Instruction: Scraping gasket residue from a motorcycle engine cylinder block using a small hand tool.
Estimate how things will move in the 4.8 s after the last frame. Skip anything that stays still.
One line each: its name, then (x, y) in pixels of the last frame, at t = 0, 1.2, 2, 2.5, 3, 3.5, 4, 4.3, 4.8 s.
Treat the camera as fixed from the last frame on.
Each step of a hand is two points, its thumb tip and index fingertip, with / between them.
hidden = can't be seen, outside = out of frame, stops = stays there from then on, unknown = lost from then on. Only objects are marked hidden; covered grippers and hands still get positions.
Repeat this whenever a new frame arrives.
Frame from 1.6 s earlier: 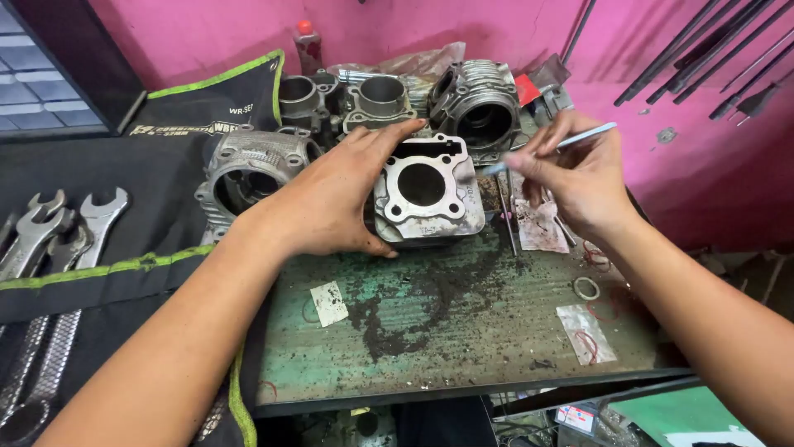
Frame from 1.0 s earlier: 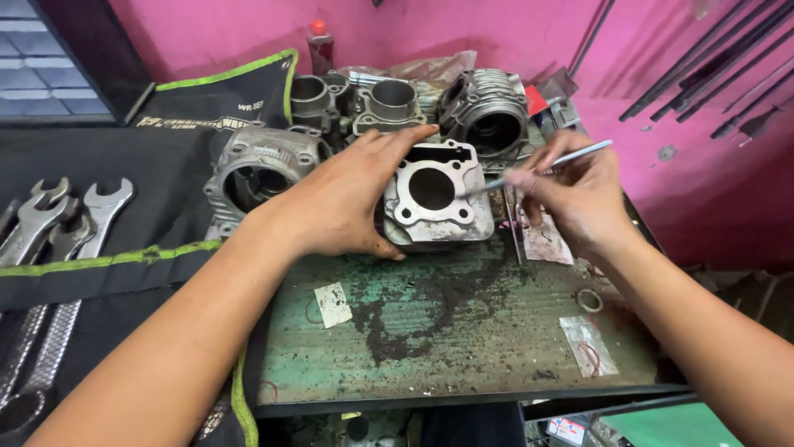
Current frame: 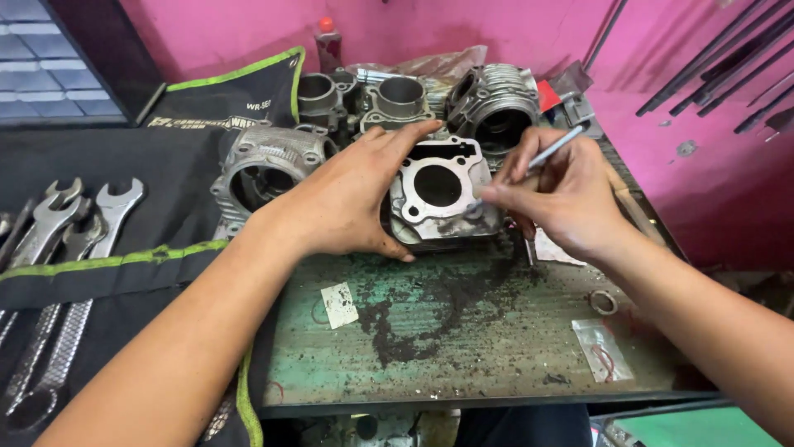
thin metal scraper tool: (531, 165) (497, 179) (518, 174) (516, 190) (532, 187) (528, 195) (553, 199) (555, 203) (545, 208)
right hand: (483, 193)/(514, 181) (459, 181)/(499, 186) (477, 178)/(517, 184) (474, 196)/(516, 201) (488, 183)/(528, 197) (485, 197)/(512, 212) (498, 194)/(534, 227) (495, 200)/(551, 240) (519, 205)/(527, 245)

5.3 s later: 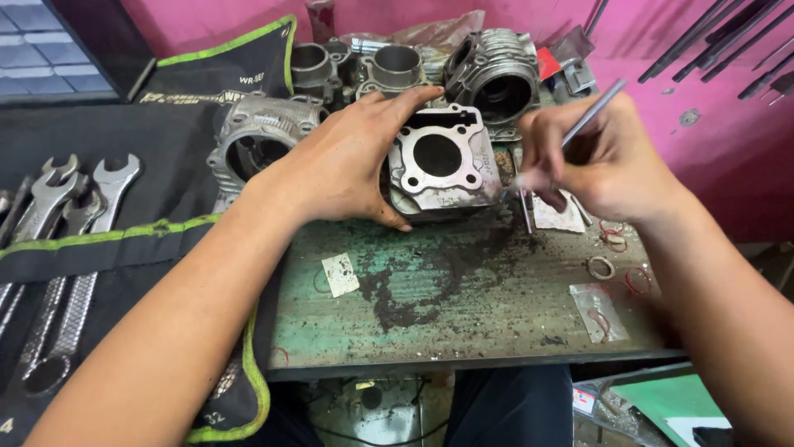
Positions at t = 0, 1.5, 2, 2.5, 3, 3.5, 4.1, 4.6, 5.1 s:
finned cylinder block with flat gasket face: (442, 161) (442, 162) (441, 160) (441, 159) (441, 159) (439, 160) (446, 167) (454, 178) (454, 177)
thin metal scraper tool: (564, 140) (553, 134) (544, 140) (552, 126) (556, 118) (563, 110) (556, 113) (521, 127) (514, 123)
left hand: (406, 243)/(439, 91) (404, 244)/(437, 89) (405, 241)/(437, 87) (407, 243)/(435, 89) (406, 242)/(434, 87) (407, 244)/(434, 88) (402, 238)/(451, 87) (413, 249)/(466, 79) (431, 255)/(455, 72)
right hand: (517, 178)/(564, 188) (508, 159)/(552, 165) (509, 160)/(550, 166) (516, 135)/(558, 143) (510, 120)/(549, 121) (515, 108)/(550, 118) (512, 109)/(548, 121) (484, 134)/(518, 136) (468, 132)/(510, 128)

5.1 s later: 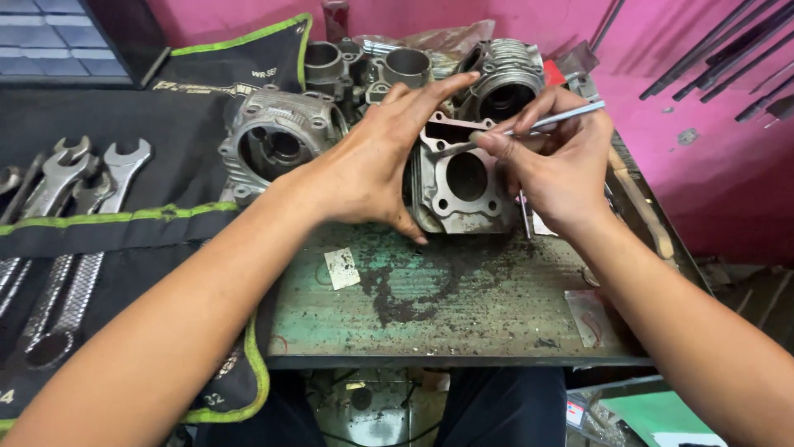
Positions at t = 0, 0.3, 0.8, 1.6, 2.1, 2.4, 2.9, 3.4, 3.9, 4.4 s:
thin metal scraper tool: (524, 129) (530, 131) (530, 133) (539, 120) (522, 94) (530, 82) (531, 81) (527, 110) (532, 141) (550, 121)
left hand: (435, 253)/(470, 76) (438, 256)/(466, 70) (438, 251)/(463, 70) (447, 240)/(453, 96) (445, 244)/(452, 103) (444, 245)/(436, 97) (443, 244)/(448, 102) (450, 232)/(446, 111) (447, 239)/(455, 117) (446, 240)/(459, 118)
right hand: (479, 135)/(519, 133) (473, 133)/(513, 137) (472, 142)/(509, 147) (499, 119)/(536, 133) (483, 95)/(510, 101) (497, 77)/(526, 88) (489, 76)/(522, 81) (486, 112)/(516, 113) (491, 134)/(510, 147) (526, 115)/(550, 124)

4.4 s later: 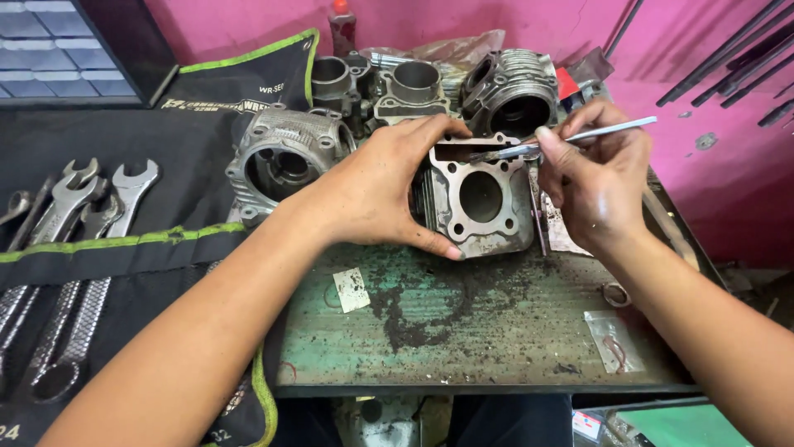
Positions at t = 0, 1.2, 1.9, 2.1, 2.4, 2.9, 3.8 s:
thin metal scraper tool: (566, 139) (594, 137) (604, 141) (591, 154) (596, 140) (606, 117) (571, 150)
right hand: (539, 134)/(565, 143) (558, 126)/(597, 128) (565, 134)/(600, 133) (547, 158)/(575, 154) (555, 157)/(577, 157) (583, 107)/(607, 118) (549, 157)/(564, 153)

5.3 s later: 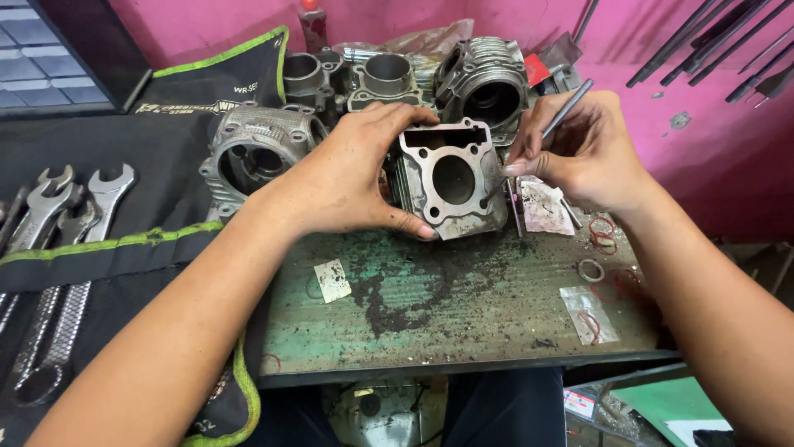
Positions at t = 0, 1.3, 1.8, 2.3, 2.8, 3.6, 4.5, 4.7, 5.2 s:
finned cylinder block with flat gasket face: (450, 180) (449, 181) (450, 181) (450, 179) (450, 180) (450, 179) (443, 175) (441, 173) (431, 171)
thin metal scraper tool: (540, 139) (549, 118) (530, 135) (534, 133) (525, 144) (527, 134) (522, 168) (518, 158) (490, 140)
left hand: (433, 245)/(438, 122) (434, 245)/(437, 123) (433, 246)/(438, 123) (434, 244)/(438, 121) (434, 246)/(437, 122) (433, 243)/(435, 121) (427, 233)/(425, 117) (428, 229)/(420, 114) (428, 221)/(422, 117)
right hand: (506, 168)/(533, 159) (518, 131)/(552, 123) (498, 150)/(529, 133) (507, 156)/(530, 142) (489, 159)/(519, 155) (491, 153)/(520, 140) (509, 184)/(495, 197) (494, 178)/(500, 159) (463, 161)/(471, 165)

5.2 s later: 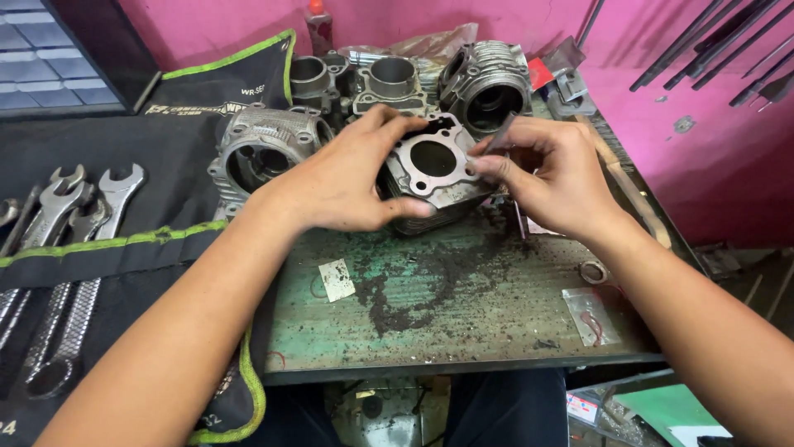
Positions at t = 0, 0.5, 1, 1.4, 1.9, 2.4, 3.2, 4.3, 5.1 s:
thin metal scraper tool: (494, 142) (469, 133) (462, 111) (466, 104) (463, 108) (470, 123) stops
left hand: (432, 221)/(426, 119) (444, 213)/(420, 130) (447, 189)/(409, 131) (444, 191)/(412, 142) (443, 205)/(410, 142) (443, 208)/(409, 136) (443, 209)/(405, 153) stops
right hand: (468, 162)/(475, 166) (457, 124)/(467, 142) (447, 129)/(457, 142) (443, 115)/(466, 138) (446, 125)/(453, 135) (439, 150)/(451, 143) (451, 127)/(460, 134) (457, 141)/(446, 137) (453, 125)/(458, 135)

